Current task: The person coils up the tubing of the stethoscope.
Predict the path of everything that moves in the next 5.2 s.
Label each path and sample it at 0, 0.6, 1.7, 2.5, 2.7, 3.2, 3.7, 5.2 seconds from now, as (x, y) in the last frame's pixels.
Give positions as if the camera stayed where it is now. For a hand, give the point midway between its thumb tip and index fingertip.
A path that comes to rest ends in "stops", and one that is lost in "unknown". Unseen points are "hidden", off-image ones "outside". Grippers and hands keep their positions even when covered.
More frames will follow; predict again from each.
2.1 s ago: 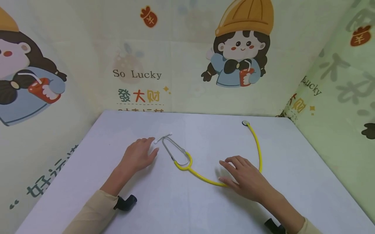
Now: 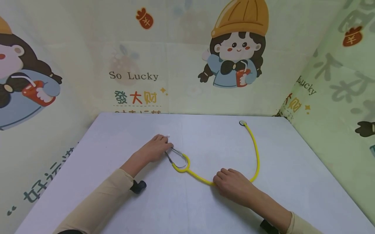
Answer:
yellow stethoscope: (204, 181) (205, 174) (205, 167) (203, 172) (203, 173) (204, 178) (205, 180) (204, 148)
left hand: (166, 151) (163, 152) (167, 161) (179, 171) (182, 173) (186, 177) (189, 180) (187, 162)
right hand: (218, 187) (218, 182) (213, 168) (203, 161) (202, 160) (199, 163) (199, 167) (194, 172)

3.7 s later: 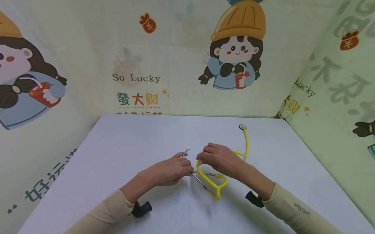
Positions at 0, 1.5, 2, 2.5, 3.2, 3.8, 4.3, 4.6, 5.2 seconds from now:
yellow stethoscope: (206, 177) (204, 147) (201, 148) (199, 153) (199, 160) (200, 168) (202, 168) (202, 169) (206, 173)
left hand: (190, 177) (187, 160) (183, 159) (179, 162) (180, 166) (182, 171) (184, 175) (185, 177) (188, 182)
right hand: (199, 165) (195, 171) (195, 175) (197, 181) (202, 179) (206, 174) (208, 166) stops

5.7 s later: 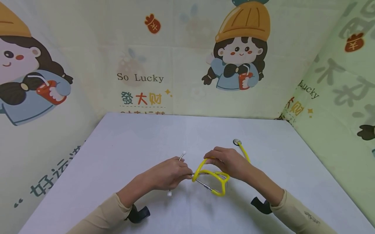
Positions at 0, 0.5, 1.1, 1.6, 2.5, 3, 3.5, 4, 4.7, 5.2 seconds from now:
yellow stethoscope: (208, 173) (206, 168) (205, 159) (203, 156) (195, 150) (195, 152) (195, 156) (196, 163) (201, 168) (202, 168)
left hand: (191, 181) (188, 176) (188, 168) (188, 163) (179, 154) (178, 157) (181, 162) (183, 168) (187, 174) (189, 174)
right hand: (206, 165) (204, 164) (205, 167) (205, 165) (205, 175) (205, 179) (203, 174) (201, 166) (204, 156) (205, 155)

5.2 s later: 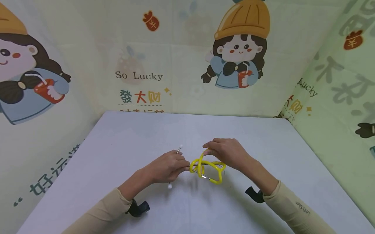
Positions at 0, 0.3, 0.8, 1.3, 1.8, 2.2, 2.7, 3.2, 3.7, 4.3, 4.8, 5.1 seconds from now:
yellow stethoscope: (201, 167) (201, 166) (199, 160) (195, 149) (191, 144) (190, 145) (189, 147) (191, 154) (194, 164) (200, 171) (201, 172) (202, 173)
left hand: (188, 173) (188, 171) (187, 167) (184, 157) (180, 153) (179, 152) (178, 156) (178, 161) (181, 169) (184, 176) (185, 179) (187, 180)
right hand: (204, 154) (205, 154) (204, 156) (204, 158) (204, 165) (203, 169) (205, 173) (205, 175) (209, 167) (209, 165) (210, 162) (210, 160)

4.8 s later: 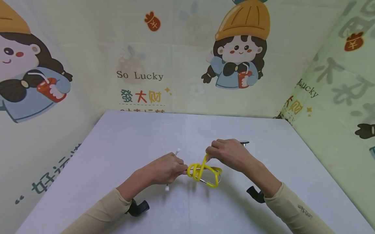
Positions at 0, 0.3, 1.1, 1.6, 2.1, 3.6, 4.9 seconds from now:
yellow stethoscope: (200, 171) (201, 172) (197, 161) (195, 154) (193, 153) (193, 154) (194, 156)
left hand: (185, 177) (187, 179) (185, 169) (184, 162) (181, 160) (182, 165) (181, 165)
right hand: (209, 161) (209, 159) (210, 160) (203, 169) (203, 171) (198, 170) (204, 164)

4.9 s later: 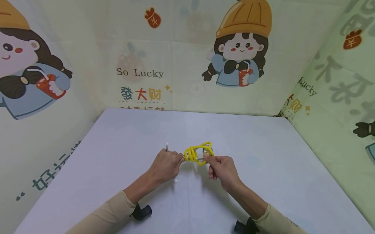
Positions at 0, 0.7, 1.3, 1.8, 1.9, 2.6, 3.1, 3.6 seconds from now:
left hand: (181, 163) (182, 163) (184, 158) (185, 155) (185, 155) (184, 157) (183, 158) unknown
right hand: (204, 162) (211, 161) (212, 152) (212, 151) (212, 150) (211, 153) (210, 155) unknown

